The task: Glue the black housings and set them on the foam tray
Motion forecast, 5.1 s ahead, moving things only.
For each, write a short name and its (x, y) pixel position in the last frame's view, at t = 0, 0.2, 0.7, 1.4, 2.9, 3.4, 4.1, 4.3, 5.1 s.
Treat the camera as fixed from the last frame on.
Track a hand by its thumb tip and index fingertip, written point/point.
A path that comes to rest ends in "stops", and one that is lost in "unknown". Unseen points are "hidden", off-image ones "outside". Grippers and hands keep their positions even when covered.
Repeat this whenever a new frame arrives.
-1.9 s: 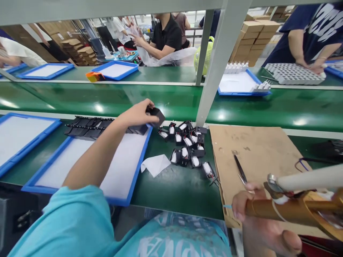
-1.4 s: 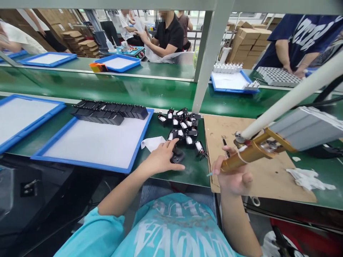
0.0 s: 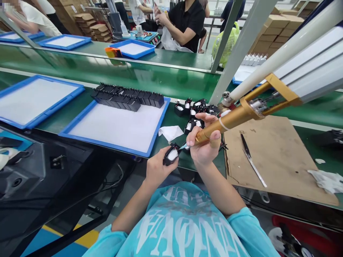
gold glue dispenser gun: (233, 119) (232, 119) (227, 119) (235, 120) (247, 125) (261, 135) (266, 137) (263, 137) (247, 125)
black plastic housing: (171, 155) (172, 156) (173, 153) (168, 152) hidden (144, 129) (140, 131) stops
black plastic housing: (189, 145) (189, 145) (189, 145) (189, 145) (189, 145) (189, 145) (179, 144) (180, 145) (177, 147)
left hand: (176, 157)/(171, 148) (177, 158)/(172, 148) (178, 156)/(173, 146) (172, 155)/(169, 145) (178, 151)/(179, 147) (147, 131)/(145, 123) (179, 150)/(182, 133) (185, 150)/(181, 134) (174, 142)/(176, 141)
right hand: (216, 130)/(207, 121) (217, 130)/(208, 120) (215, 133)/(202, 116) (233, 134)/(215, 115) (246, 139)/(231, 124) (261, 152)/(242, 134) (263, 154)/(244, 136) (262, 153)/(243, 134) (242, 137)/(229, 123)

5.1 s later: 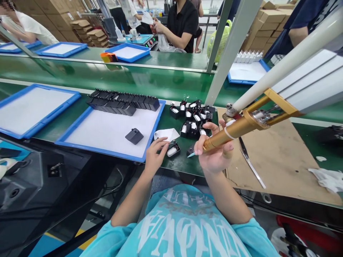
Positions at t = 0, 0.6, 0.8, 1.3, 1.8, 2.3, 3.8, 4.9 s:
gold glue dispenser gun: (237, 128) (231, 122) (230, 124) (224, 124) (222, 124) (234, 124) (236, 132) (245, 126)
black plastic housing: (134, 136) (134, 136) (134, 136) (134, 136) (134, 136) (134, 136) (134, 133) (130, 105)
black plastic housing: (173, 151) (175, 155) (175, 156) (176, 155) (177, 156) (174, 154) (141, 138) (138, 104)
left hand: (169, 146)/(172, 144) (180, 159)/(174, 152) (179, 159)/(174, 153) (182, 157)/(176, 151) (182, 158)/(178, 147) (174, 146)/(179, 144) (145, 140)/(145, 129) (144, 112)/(141, 99)
right hand: (233, 141)/(220, 127) (218, 134)/(208, 122) (218, 136)/(204, 130) (219, 138)/(205, 118) (224, 140)/(203, 119) (235, 140)/(220, 121) (237, 143)/(220, 127) (242, 140)/(225, 123)

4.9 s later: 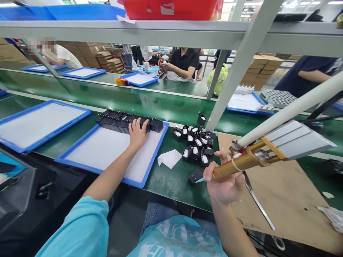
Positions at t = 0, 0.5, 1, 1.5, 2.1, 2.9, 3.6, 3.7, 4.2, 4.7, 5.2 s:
gold glue dispenser gun: (245, 161) (253, 179) (257, 176) (257, 178) (246, 170) (232, 159) (226, 160) (226, 163) (233, 162) (242, 165) (253, 172)
black plastic housing: (202, 119) (202, 119) (179, 119) (176, 182) (175, 180) (176, 185) (179, 184) (178, 185) (172, 182) (175, 182) (165, 171)
left hand: (148, 133)/(147, 121) (193, 122)/(187, 106) (182, 127)/(181, 110) (179, 190)/(186, 173) (177, 177)/(178, 177) (181, 188)/(176, 180) (184, 187)/(178, 176) (185, 188)/(179, 176) (177, 188)/(176, 173) (181, 183)/(183, 177) (167, 171)/(166, 166)
right hand: (244, 174)/(227, 156) (257, 199)/(232, 168) (262, 193)/(235, 168) (259, 196)/(239, 172) (241, 182)/(226, 164) (222, 169)/(208, 159) (219, 174)/(202, 156) (219, 176)/(200, 163) (235, 176)/(212, 156) (246, 178)/(222, 161) (259, 188)/(235, 167)

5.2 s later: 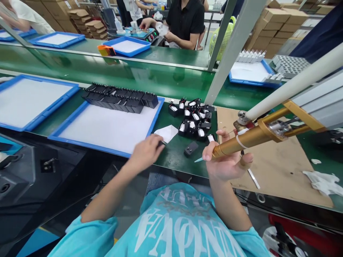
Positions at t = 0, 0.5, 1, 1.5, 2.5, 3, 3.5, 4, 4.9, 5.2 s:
gold glue dispenser gun: (250, 138) (257, 142) (260, 142) (258, 140) hidden hidden (244, 147) (270, 149) (258, 140) (245, 129)
blue tray with white foam: (109, 125) (109, 125) (109, 125) (109, 125) (90, 108) (73, 104) (50, 98) (17, 89) stops
blue tray with white foam: (26, 101) (26, 101) (26, 101) (26, 101) (26, 101) outside outside (85, 119) (110, 117) (110, 117)
black plastic housing: (191, 149) (191, 149) (179, 152) (179, 153) (179, 153) (179, 153) (179, 153) (179, 153) (177, 151) (178, 155)
black plastic housing: (161, 144) (131, 134) (131, 134) (131, 134) (131, 134) (131, 134) (131, 134) (131, 134) (131, 134) hidden
left hand: (162, 144)/(162, 140) (166, 145)/(160, 132) (170, 155)/(180, 141) (157, 143)/(159, 136) (102, 127)/(99, 112) unknown
right hand: (254, 153)/(231, 134) (261, 160)/(239, 140) (264, 159)/(244, 139) (264, 153)/(249, 132) unknown

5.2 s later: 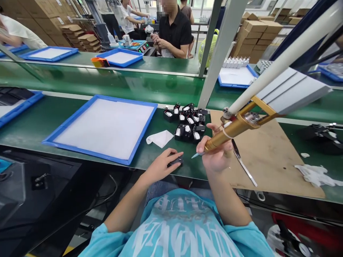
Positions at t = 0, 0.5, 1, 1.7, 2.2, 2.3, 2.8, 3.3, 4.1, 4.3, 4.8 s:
gold glue dispenser gun: (234, 129) (228, 129) (226, 132) (221, 131) (218, 131) (220, 129) (230, 131) (233, 131) (234, 133) (234, 132) (237, 135)
black plastic housing: (175, 160) (176, 164) (175, 163) (176, 161) (177, 162) (174, 159) (172, 155) (175, 158) (124, 141) (115, 121) (111, 115)
left hand: (178, 162)/(184, 152) (175, 163)/(178, 158) (180, 167)/(175, 159) (181, 165)/(175, 157) (181, 163)/(179, 153) (178, 162)/(176, 153) (176, 155)/(178, 150) (177, 161)/(180, 152) (124, 140)/(121, 131) (115, 120)/(111, 113) (121, 95)/(108, 84)
right hand: (231, 142)/(218, 130) (221, 142)/(213, 129) (216, 146)/(208, 128) (216, 146)/(205, 127) (219, 148)/(204, 126) (222, 146)/(207, 125) (232, 146)/(217, 130) (234, 144)/(219, 128) (236, 143)/(222, 129) (234, 140)/(225, 125) (240, 142)/(230, 126)

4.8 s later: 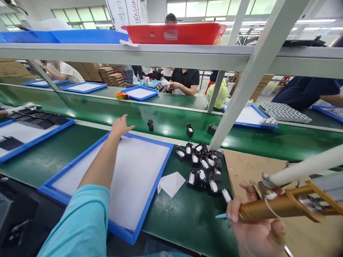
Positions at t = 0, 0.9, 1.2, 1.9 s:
gold glue dispenser gun: (276, 207) (280, 207) (280, 207) (295, 220)
black plastic housing: (124, 151) (121, 138) stops
black plastic housing: (151, 126) (179, 128) (187, 137) (209, 199)
black plastic housing: (190, 131) (182, 124) (188, 130) (218, 210)
left hand: (135, 128)/(126, 117) (183, 129)/(175, 124) (180, 138)/(178, 129) (200, 159)/(196, 148)
right hand: (283, 220)/(263, 190) (281, 218)/(248, 189) (284, 218)/(248, 188) (305, 241)/(268, 208)

